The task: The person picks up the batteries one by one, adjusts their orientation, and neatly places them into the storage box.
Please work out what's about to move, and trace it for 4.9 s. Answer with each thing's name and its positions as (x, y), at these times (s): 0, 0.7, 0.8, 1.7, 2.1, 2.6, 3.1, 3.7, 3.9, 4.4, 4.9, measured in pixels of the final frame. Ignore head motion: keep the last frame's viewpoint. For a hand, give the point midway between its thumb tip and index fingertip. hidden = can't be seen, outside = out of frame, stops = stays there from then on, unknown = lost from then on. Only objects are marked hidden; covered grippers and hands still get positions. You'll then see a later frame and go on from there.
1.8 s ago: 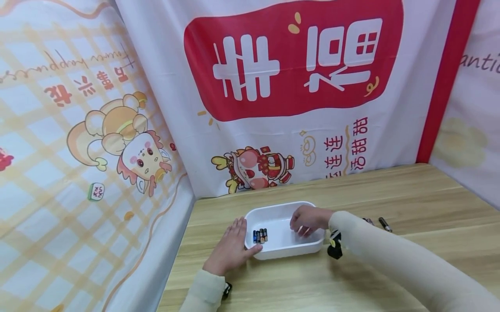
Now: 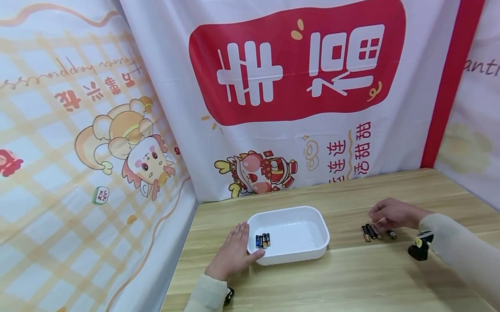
black and silver battery: (391, 233) (391, 233) (391, 233) (388, 232) (387, 229) (381, 222) (369, 217) (353, 215) (348, 214) (337, 214) (327, 216)
right hand: (365, 218) (383, 221) (384, 221) (380, 227) (380, 224) (375, 217) (362, 214) (346, 212) (341, 210) (329, 210) (321, 212)

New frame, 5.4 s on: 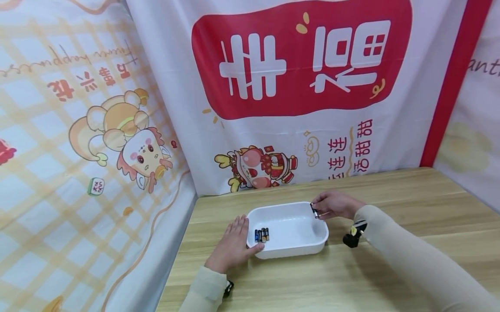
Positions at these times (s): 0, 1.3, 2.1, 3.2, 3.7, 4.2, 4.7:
black and silver battery: (314, 211) (293, 220) (284, 225) (275, 232) (273, 233) stops
right hand: (308, 206) (287, 215) (278, 220) (269, 228) stops

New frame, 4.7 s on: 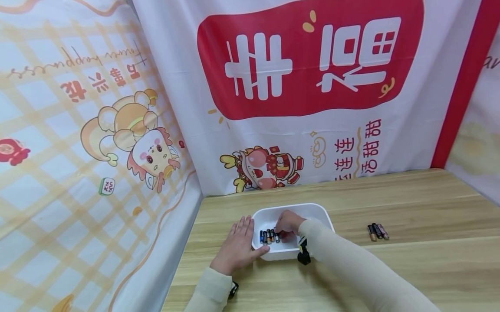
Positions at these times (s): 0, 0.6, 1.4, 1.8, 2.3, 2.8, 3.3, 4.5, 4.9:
right hand: (272, 231) (273, 231) (291, 221) (309, 213) (332, 214) (356, 220) (376, 222) stops

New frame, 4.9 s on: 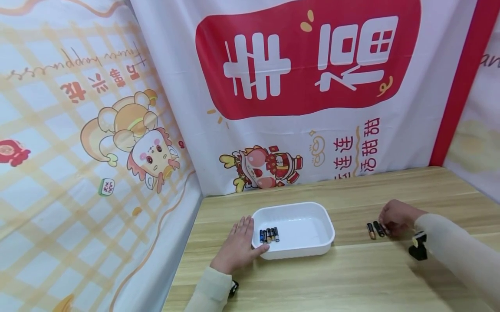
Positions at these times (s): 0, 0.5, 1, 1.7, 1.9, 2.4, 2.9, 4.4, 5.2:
pink battery: (384, 227) (372, 219) (358, 214) (333, 211) (327, 212) (317, 213) (308, 217) (284, 230) (280, 234)
right hand: (378, 222) (363, 215) (349, 210) (325, 205) (319, 207) (310, 208) (301, 213) (278, 227) (275, 229)

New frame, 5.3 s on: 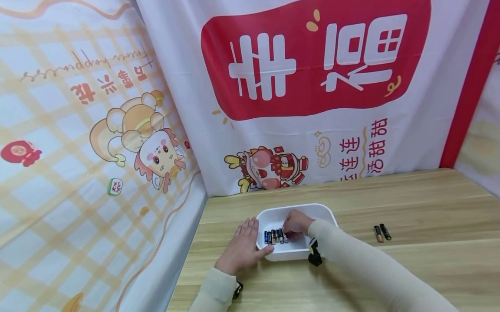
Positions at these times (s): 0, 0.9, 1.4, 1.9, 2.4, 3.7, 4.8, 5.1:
right hand: (280, 230) (279, 230) (279, 230) (280, 231) (286, 230) (316, 210) (354, 204) (363, 208)

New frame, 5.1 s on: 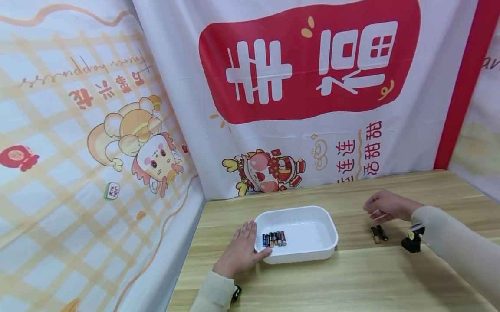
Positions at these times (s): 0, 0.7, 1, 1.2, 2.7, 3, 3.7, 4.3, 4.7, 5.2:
black battery: (382, 233) (382, 233) (382, 233) (382, 233) (382, 232) (381, 230) (373, 218) (358, 212) (347, 210) (334, 210)
right hand: (359, 209) (375, 219) (380, 223) (380, 224) (376, 229) (375, 227) (368, 216) (351, 209) (341, 207) (328, 207)

